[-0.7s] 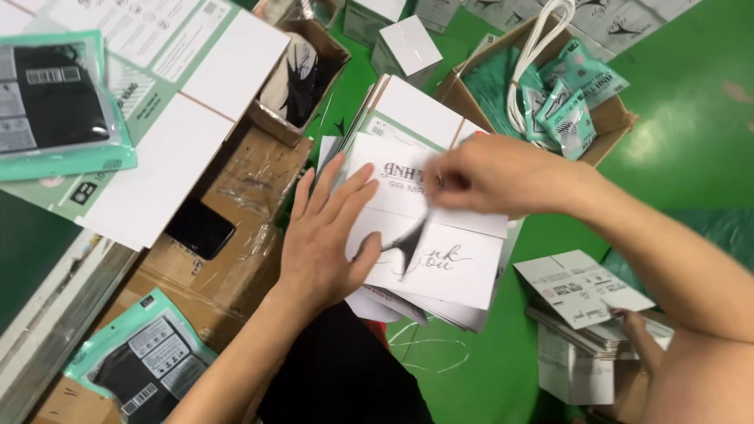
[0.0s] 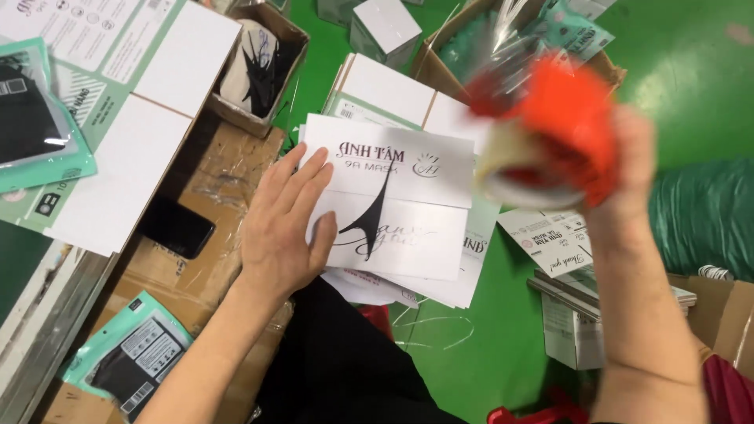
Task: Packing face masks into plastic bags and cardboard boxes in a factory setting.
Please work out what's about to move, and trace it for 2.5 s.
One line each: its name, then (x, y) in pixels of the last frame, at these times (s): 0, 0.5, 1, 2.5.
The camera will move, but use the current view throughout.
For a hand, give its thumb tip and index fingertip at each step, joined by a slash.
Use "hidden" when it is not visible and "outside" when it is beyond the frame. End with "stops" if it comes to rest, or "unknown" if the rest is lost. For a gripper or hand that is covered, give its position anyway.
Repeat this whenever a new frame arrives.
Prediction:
white printed mask box: (386, 198) (350, 211) (362, 208) (383, 165)
orange tape dispenser: (542, 130) (482, 174) (410, 199) (523, 215)
left hand: (328, 213)/(328, 167) (381, 169)/(389, 194) (271, 199)/(274, 218) (329, 194)/(305, 150)
right hand: (632, 113)/(565, 114) (537, 172)/(504, 166) (443, 188)/(448, 188) (556, 210)/(557, 200)

